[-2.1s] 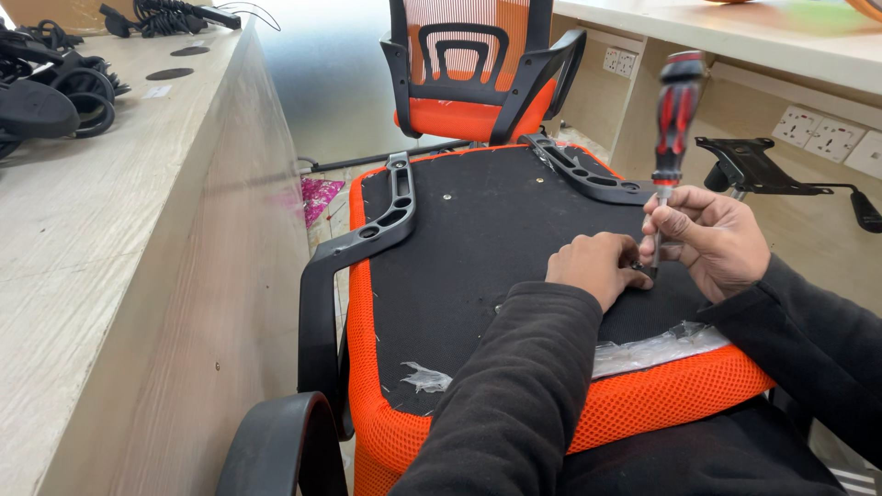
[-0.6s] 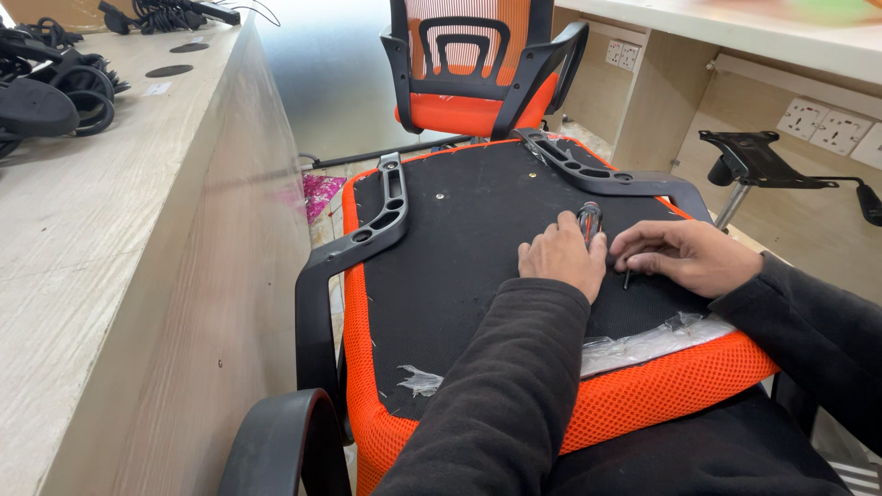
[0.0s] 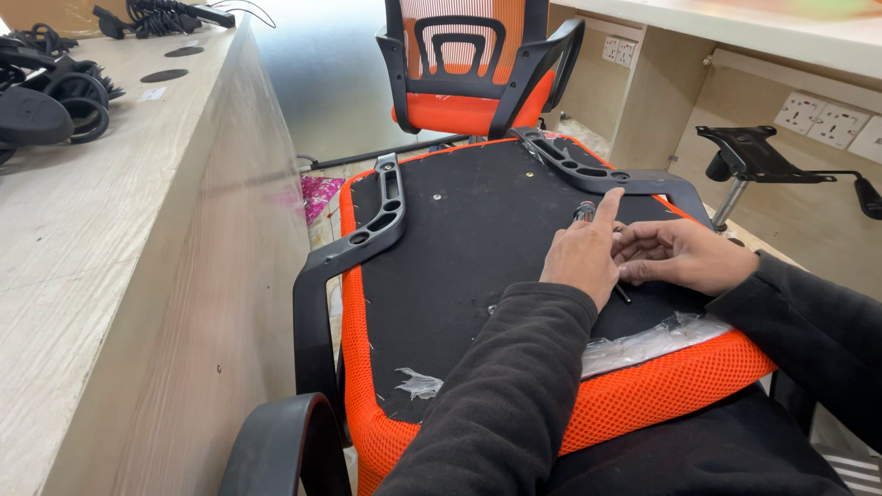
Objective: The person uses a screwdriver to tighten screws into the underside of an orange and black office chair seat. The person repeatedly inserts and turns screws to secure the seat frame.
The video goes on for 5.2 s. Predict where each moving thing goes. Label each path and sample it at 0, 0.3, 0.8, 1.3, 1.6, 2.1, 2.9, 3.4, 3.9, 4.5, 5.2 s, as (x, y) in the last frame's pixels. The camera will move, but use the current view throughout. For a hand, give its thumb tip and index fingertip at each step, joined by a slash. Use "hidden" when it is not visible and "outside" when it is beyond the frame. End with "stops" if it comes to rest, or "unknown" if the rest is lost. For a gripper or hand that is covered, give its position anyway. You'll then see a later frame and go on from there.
black bolt: hidden hidden hidden (639, 200) (635, 235) (629, 257) stops
left hand: (614, 254)/(618, 185) (615, 246)/(619, 180) (638, 217)/(641, 213) (622, 228)/(616, 216) (602, 236)/(600, 224) (595, 235)/(576, 223) (595, 237)/(573, 221) (601, 251)/(567, 222) (599, 250)/(567, 222) (598, 250)/(567, 223) (606, 251)/(565, 226)
right hand: (626, 271)/(607, 254) (645, 223)/(619, 241) (654, 231)/(624, 219) (668, 199)/(651, 203) (658, 223)/(644, 222) (635, 259)/(623, 254) (615, 278)/(614, 265) (616, 275)/(630, 270) stops

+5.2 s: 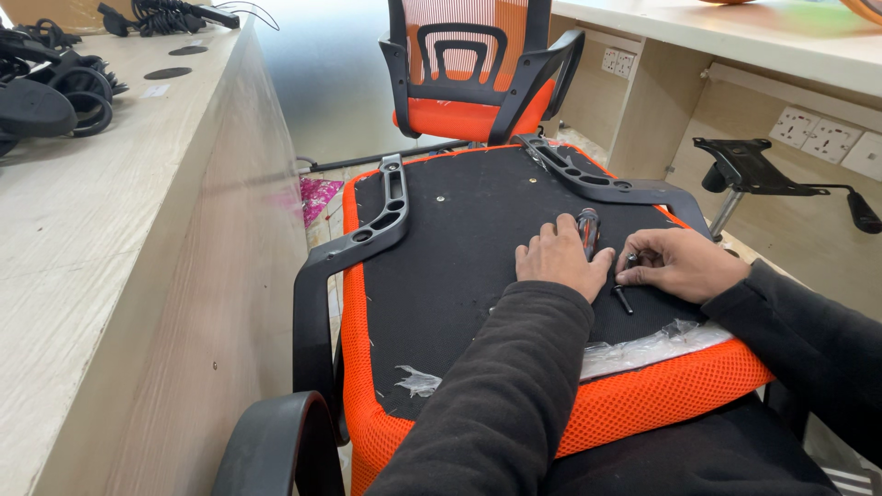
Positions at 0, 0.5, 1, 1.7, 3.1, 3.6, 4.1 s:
red and black screwdriver: (588, 240) (588, 240) (588, 240) (588, 240) (581, 231) (576, 227) (575, 223)
black bolt: (631, 262) (633, 263) (631, 265) (630, 264) (630, 284) (615, 281) (627, 265)
left hand: (608, 257)/(568, 231) (602, 258)/(566, 236) (602, 257)/(566, 234) (599, 259)/(565, 237) (591, 248)/(568, 243) (586, 247)/(565, 246) (583, 239)/(564, 241)
right hand: (623, 279)/(628, 274) (618, 282)/(632, 277) (622, 280)/(617, 273) (620, 284)/(625, 274) (627, 306)/(601, 289) (604, 302)/(591, 283) (633, 283)/(614, 260)

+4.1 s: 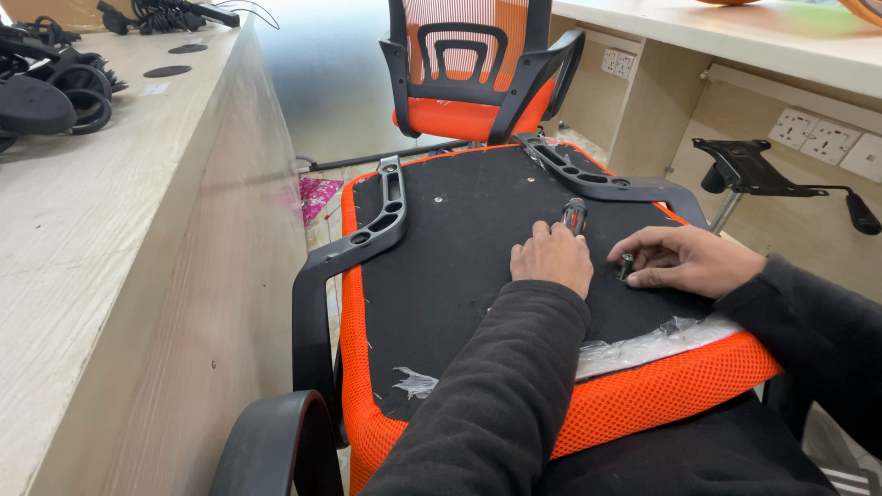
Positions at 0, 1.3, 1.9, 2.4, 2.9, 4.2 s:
red and black screwdriver: (573, 223) (607, 162) (716, 154) (688, 159) (696, 158) (672, 162)
left hand: (582, 240)/(563, 242) (611, 163)/(603, 143) (638, 252)/(636, 254) (619, 270)/(629, 248) (604, 263)/(626, 242) (645, 253)/(644, 238)
right hand: (633, 283)/(613, 261) (644, 250)/(619, 242) (679, 208)/(670, 209) (664, 217)/(654, 222) (663, 213)/(652, 213) (652, 214)/(639, 215)

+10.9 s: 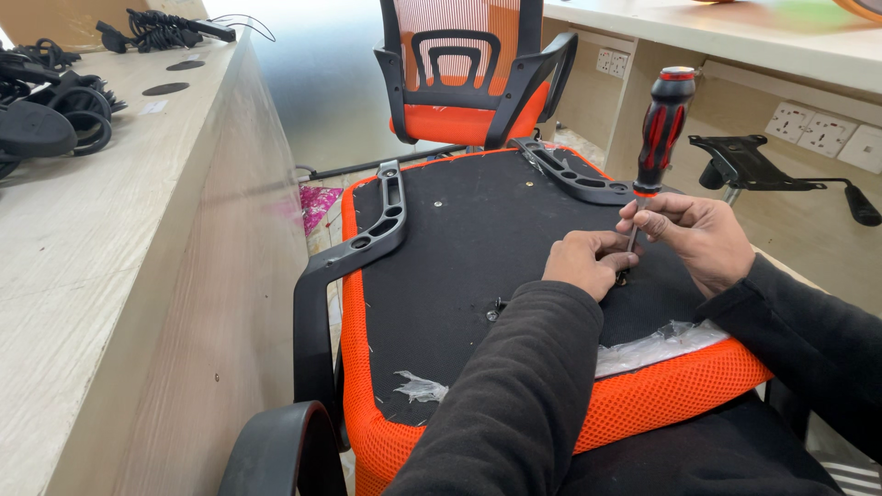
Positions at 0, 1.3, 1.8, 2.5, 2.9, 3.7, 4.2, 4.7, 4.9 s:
right hand: (644, 218)/(630, 216) (669, 192)/(642, 182) (645, 218)/(625, 210) (641, 222)/(632, 215) stops

